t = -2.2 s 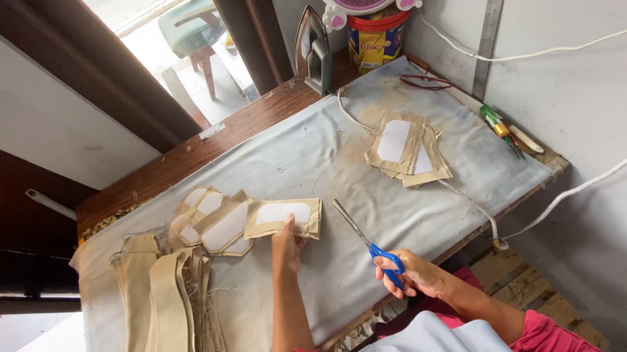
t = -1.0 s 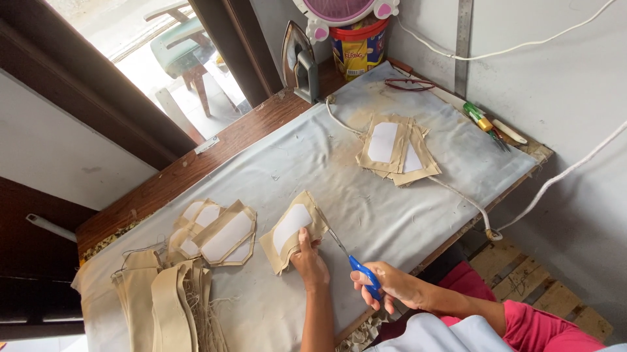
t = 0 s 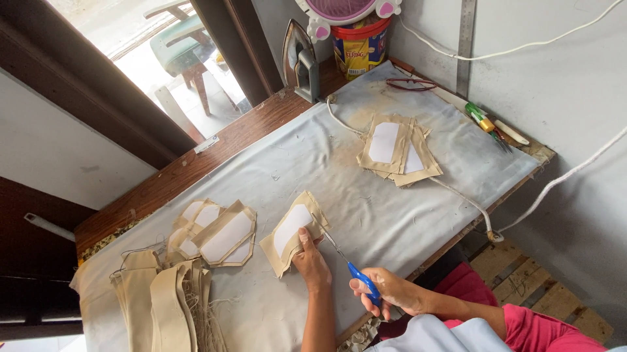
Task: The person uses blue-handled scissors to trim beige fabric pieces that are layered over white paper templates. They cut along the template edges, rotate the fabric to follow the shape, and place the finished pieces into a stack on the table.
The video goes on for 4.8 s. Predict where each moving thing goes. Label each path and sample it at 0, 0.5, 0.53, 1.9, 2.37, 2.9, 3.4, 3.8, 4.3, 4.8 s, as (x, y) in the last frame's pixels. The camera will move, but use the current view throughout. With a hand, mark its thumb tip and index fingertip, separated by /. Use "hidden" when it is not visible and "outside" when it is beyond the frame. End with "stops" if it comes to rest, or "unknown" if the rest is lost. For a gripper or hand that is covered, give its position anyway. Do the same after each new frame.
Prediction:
blue-handled scissors: (351, 265) (350, 265) (350, 265) (350, 254) (352, 254) (352, 250) (353, 252) (352, 265) (358, 252) (356, 252)
beige fabric piece with white template: (293, 231) (292, 230) (292, 230) (303, 230) (303, 229) (305, 230) (302, 222) (288, 227) (299, 232) (301, 232)
left hand: (302, 230)/(298, 222) (302, 230)/(301, 222) (302, 230)/(301, 222) (313, 230)/(309, 221) (315, 229)/(311, 220) (318, 229)/(314, 220) (307, 224)/(307, 216) (298, 236)/(294, 230) (303, 246)/(301, 239) (305, 246)/(306, 244)
right hand: (357, 285)/(362, 294) (353, 284)/(356, 293) (354, 285)/(356, 294) (352, 273)/(351, 282) (355, 275)/(358, 288) (353, 271)/(352, 280) (355, 273)/(360, 287) (358, 280)/(363, 299) (364, 272)/(367, 284) (364, 274)/(365, 284)

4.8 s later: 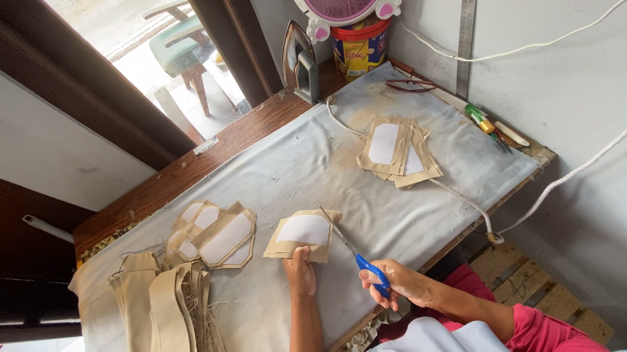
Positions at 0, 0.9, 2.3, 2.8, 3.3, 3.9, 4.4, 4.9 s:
blue-handled scissors: (357, 255) (358, 256) (361, 260) (372, 269) (377, 282) (371, 273) stops
beige fabric piece with white template: (301, 235) (302, 233) (305, 234) (302, 235) (313, 242) (310, 243) stops
left hand: (306, 249)/(306, 246) (307, 248)/(303, 258) (307, 249)/(298, 263) (308, 253)/(307, 239) (309, 239)/(313, 236) (307, 239)/(309, 233) (300, 240)/(299, 232) (304, 240)/(306, 234)
right hand: (364, 277)/(365, 287) (365, 276)/(367, 288) (366, 281)/(368, 290) (377, 287)/(382, 301) (382, 305)/(390, 312) (376, 293)/(383, 303) stops

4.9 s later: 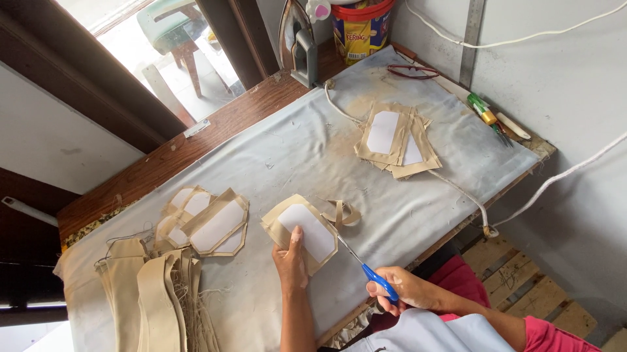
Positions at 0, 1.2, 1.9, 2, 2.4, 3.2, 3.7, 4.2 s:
blue-handled scissors: (363, 265) (364, 264) (359, 259) (360, 260) (359, 256) (358, 253) (358, 255) (368, 260)
beige fabric piece with white template: (301, 232) (303, 233) (308, 234) (308, 234) (314, 237) (318, 240) (317, 240) (321, 257)
left hand: (297, 229)/(299, 222) (302, 230)/(302, 222) (307, 231)/(307, 223) (306, 232)/(307, 223) (314, 233)/(316, 226) (318, 237)/(319, 229) (317, 237)/(317, 229) (318, 239)/(326, 245)
right hand: (368, 288)/(377, 294) (371, 290)/(382, 294) (364, 282)/(369, 289) (369, 287)/(376, 290) (363, 279)/(368, 285) (360, 276)/(362, 282) (362, 278)/(370, 285) (371, 283)/(383, 288)

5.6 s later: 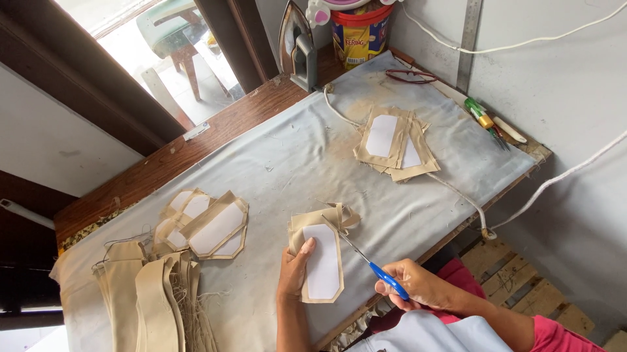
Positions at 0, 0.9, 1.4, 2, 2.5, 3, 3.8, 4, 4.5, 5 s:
blue-handled scissors: (370, 264) (362, 244) (344, 261) (355, 269) (342, 259) (342, 258) (343, 253) (344, 255) (345, 250) (359, 265)
beige fabric piece with white template: (317, 258) (325, 224) (279, 220) (278, 235) (277, 237) (279, 237) (287, 236) (287, 237) (291, 235) (282, 236)
left hand: (313, 240)/(321, 246) (325, 255)/(325, 232) (254, 249)/(280, 223) (277, 234)/(289, 236) (280, 237)/(292, 220) (284, 238)/(290, 221) (293, 237)/(300, 222) (293, 238)/(294, 223) (309, 242)/(310, 233) (300, 240)/(299, 238)
right hand: (377, 288)/(384, 293) (361, 261)/(363, 277) (346, 280)/(351, 295) (365, 293)/(366, 298) (345, 276)/(351, 290) (346, 280)/(351, 289) (347, 276)/(349, 285) (349, 279)/(357, 286) (348, 272)/(346, 281) (369, 285)/(374, 295)

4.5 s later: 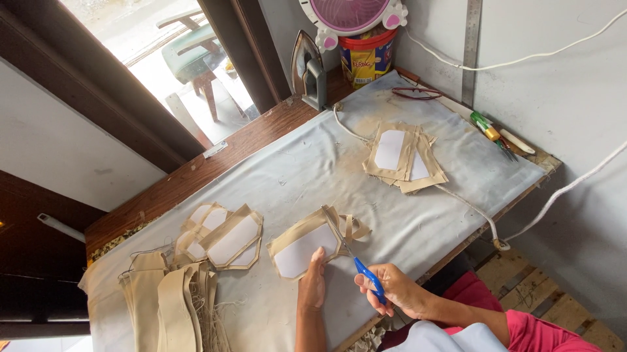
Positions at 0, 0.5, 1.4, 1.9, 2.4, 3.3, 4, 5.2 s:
blue-handled scissors: (356, 259) (370, 274) (383, 278) (383, 278) (383, 281) (375, 285) (381, 274) (373, 288)
beige fabric piece with white template: (304, 245) (295, 247) (291, 251) (293, 250) (288, 249) (290, 248) (290, 254) (298, 240)
left hand: (321, 252)/(322, 244) (313, 251)/(311, 249) (310, 249)/(310, 239) (311, 249)/(309, 237) (307, 247)/(316, 237) (307, 245)/(315, 235) (273, 276)/(277, 259) (303, 250)/(316, 244)
right hand: (359, 280)/(358, 290) (380, 293)/(385, 303) (393, 300)/(402, 300) (393, 301)/(401, 302) (390, 305)/(403, 304) (383, 307)/(389, 310) (386, 295)/(401, 301) (381, 311)/(392, 313)

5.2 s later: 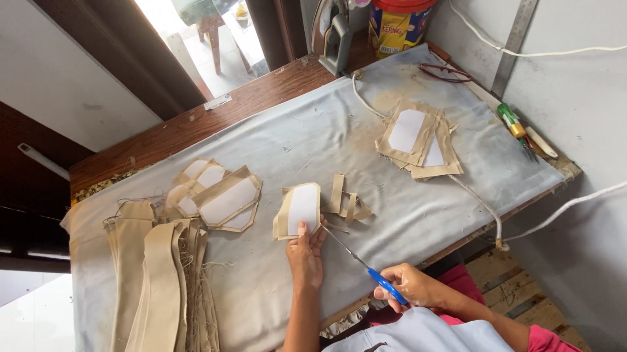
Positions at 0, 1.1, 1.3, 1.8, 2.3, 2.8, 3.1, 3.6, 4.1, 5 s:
left hand: (303, 222)/(316, 217) (303, 224)/(312, 216) (298, 226)/(305, 215) (296, 225)/(305, 215) stops

